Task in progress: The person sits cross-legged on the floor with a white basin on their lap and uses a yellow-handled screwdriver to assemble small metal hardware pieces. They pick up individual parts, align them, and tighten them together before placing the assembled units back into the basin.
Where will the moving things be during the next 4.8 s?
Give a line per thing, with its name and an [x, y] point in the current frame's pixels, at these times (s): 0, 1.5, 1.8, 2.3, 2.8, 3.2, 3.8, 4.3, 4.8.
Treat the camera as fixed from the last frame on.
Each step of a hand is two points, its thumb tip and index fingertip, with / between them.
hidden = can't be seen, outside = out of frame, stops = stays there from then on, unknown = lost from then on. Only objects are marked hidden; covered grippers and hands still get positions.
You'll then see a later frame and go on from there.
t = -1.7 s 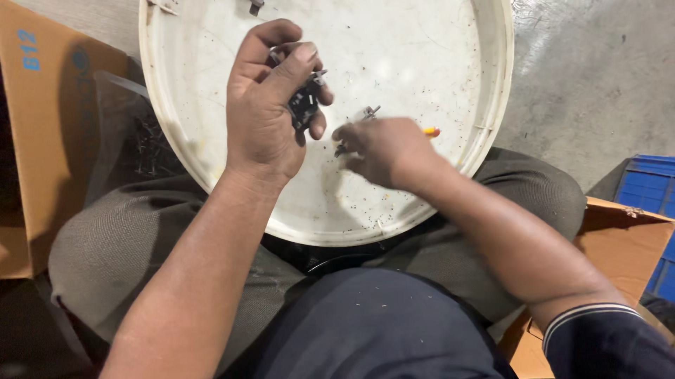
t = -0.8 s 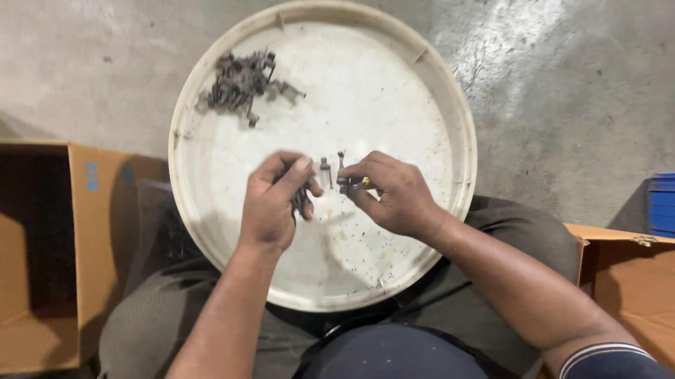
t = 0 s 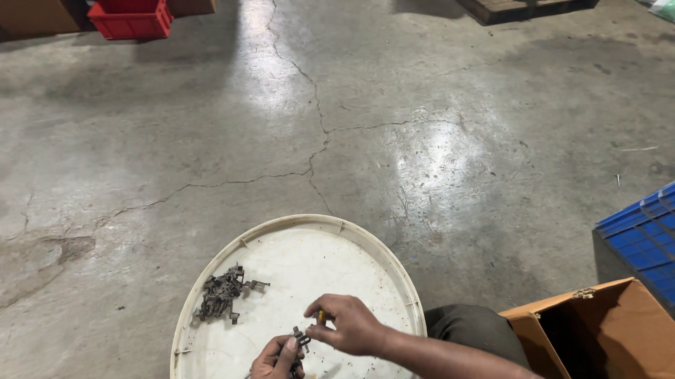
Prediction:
handful of small dark hardware pieces: [292, 365] [274, 357] [270, 355] [274, 355] [262, 344] [266, 344] [267, 345] stops
small dark lever piece: [302, 337] [281, 311] [282, 309] [282, 311] [290, 324] stops
left hand: [291, 339]/[299, 341] [256, 333]/[263, 311] [261, 322]/[270, 322] [271, 319]/[279, 319] [279, 322]/[282, 320] [288, 325]/[287, 321] [290, 325]/[288, 323] [282, 324]/[288, 328] [283, 324]/[289, 338]
right hand: [311, 332]/[314, 320] [297, 324]/[300, 317] [298, 324]/[302, 315] [299, 328]/[299, 319] [297, 345]/[313, 319] [294, 343]/[322, 326] [293, 341]/[327, 329] [293, 331]/[322, 316] [293, 334]/[321, 318]

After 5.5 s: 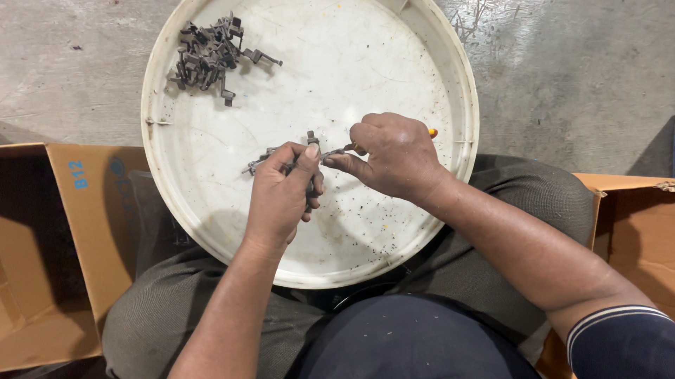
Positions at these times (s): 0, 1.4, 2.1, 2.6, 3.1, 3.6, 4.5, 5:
yellow-handled tool: [358, 146] [357, 149] [355, 160] [356, 162] [363, 155] [369, 154] [349, 163] [348, 165]
handful of small dark hardware pieces: [295, 172] [295, 172] [298, 172] [298, 172] [301, 174] [306, 177] [313, 188] [313, 190]
small dark lever piece: [331, 154] [329, 167] [331, 173] [333, 171] [334, 162] [339, 148] [327, 176] [329, 175]
left hand: [314, 145]/[318, 167] [315, 146]/[321, 174] [322, 149]/[323, 176] [323, 150]/[323, 176] [320, 151]/[325, 166] [330, 155]/[331, 168] [318, 151]/[321, 162] [319, 152]/[320, 165]
right hand: [328, 163]/[367, 153] [335, 180]/[360, 154] [333, 179]/[362, 162] [337, 176]/[363, 172] [342, 161]/[335, 152] [344, 147]/[342, 146] [328, 207]/[357, 172] [327, 207]/[358, 174]

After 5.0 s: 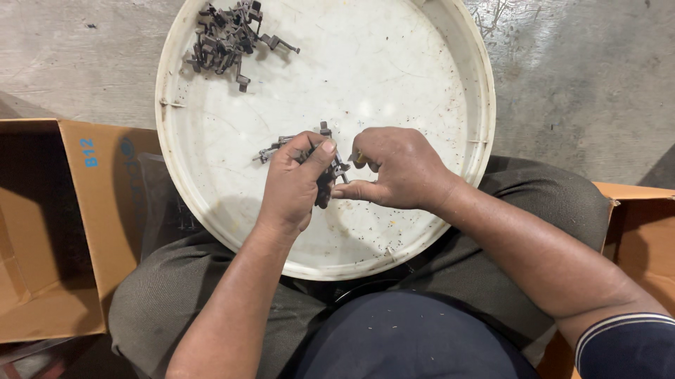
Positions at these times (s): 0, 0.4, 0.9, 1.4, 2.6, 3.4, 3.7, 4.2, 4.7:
yellow-handled tool: [359, 157] [361, 162] [361, 163] [362, 175] [352, 160] [357, 158] [359, 157] [433, 139] [402, 148]
handful of small dark hardware pieces: [324, 181] [325, 183] [325, 184] [323, 184] [316, 176] [318, 177] [315, 176] [317, 178] [321, 164]
left hand: [331, 142]/[331, 156] [334, 142]/[334, 156] [334, 142]/[333, 158] [332, 141]/[332, 154] [318, 134]/[323, 147] [322, 138]/[327, 150] [318, 135]/[322, 148] [324, 139]/[327, 151] [317, 135]/[326, 137]
right hand: [336, 198]/[368, 167] [337, 198]/[369, 169] [335, 196]/[369, 170] [336, 200]/[373, 182] [352, 162]/[338, 146] [352, 157]/[342, 143] [349, 169]/[341, 150] [347, 165]/[343, 155] [363, 138]/[352, 126]

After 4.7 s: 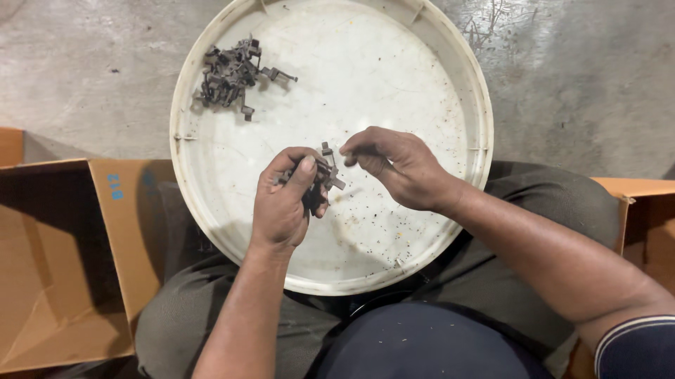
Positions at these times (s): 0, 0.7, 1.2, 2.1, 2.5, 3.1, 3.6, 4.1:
yellow-handled tool: [393, 167] [356, 179] [357, 173] [358, 164] [360, 169] [358, 171] [363, 163] [368, 181]
handful of small dark hardware pieces: [315, 185] [322, 193] [324, 197] [324, 202] stops
small dark lever piece: [331, 179] [341, 188] [339, 188] [341, 166] [343, 169] [343, 170] [336, 164] [332, 163]
left hand: [311, 158]/[320, 160] [325, 167]/[330, 170] [325, 166]/[331, 169] [326, 167]/[332, 182] [330, 170]/[335, 183] [332, 171]/[336, 185] [323, 166]/[330, 177] [324, 165]/[330, 180]
right hand: [353, 159]/[343, 148] [337, 221]/[367, 188] [335, 219]/[370, 195] [334, 187]/[369, 173] [334, 189]/[371, 177] [333, 192]/[369, 177] [333, 185]/[354, 163] [340, 179]/[348, 173]

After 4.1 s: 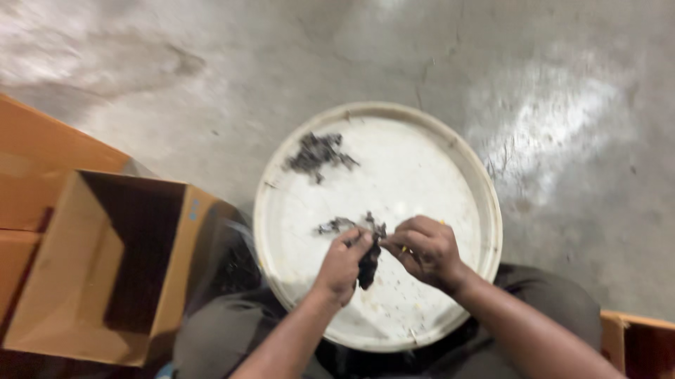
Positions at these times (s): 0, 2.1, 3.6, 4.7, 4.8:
yellow-handled tool: [406, 249] hidden [405, 286] stops
handful of small dark hardware pieces: [367, 264] hidden [357, 290] stops
left hand: [370, 233]/[373, 246] [367, 231]/[366, 244] [378, 288]/[380, 278] [379, 285]/[383, 285] [380, 285]/[383, 286]
right hand: [384, 244]/[391, 240] [395, 270]/[385, 262] [383, 295]/[413, 292] [387, 288]/[413, 285] [387, 288]/[414, 286]

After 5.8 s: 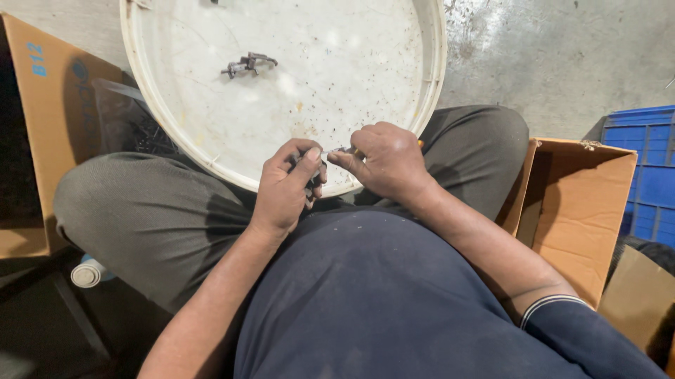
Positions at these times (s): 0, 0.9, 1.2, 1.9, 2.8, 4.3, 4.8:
yellow-handled tool: [359, 152] [352, 148] [352, 150] [351, 155] [360, 150] [347, 167] [348, 166]
handful of small dark hardware pieces: [308, 173] [297, 154] [298, 156] [301, 158] [319, 168] [304, 161] [305, 166]
left hand: [315, 150]/[322, 152] [319, 146]/[321, 158] [322, 147]/[323, 160] [326, 149]/[326, 163] [353, 172]/[334, 176] [322, 144]/[324, 154] [315, 140]/[317, 151]
right hand: [330, 157]/[363, 155] [334, 165]/[355, 153] [335, 165]/[357, 154] [334, 166]/[357, 160] [338, 139]/[337, 140] [325, 192]/[355, 174] [350, 157]/[338, 149]

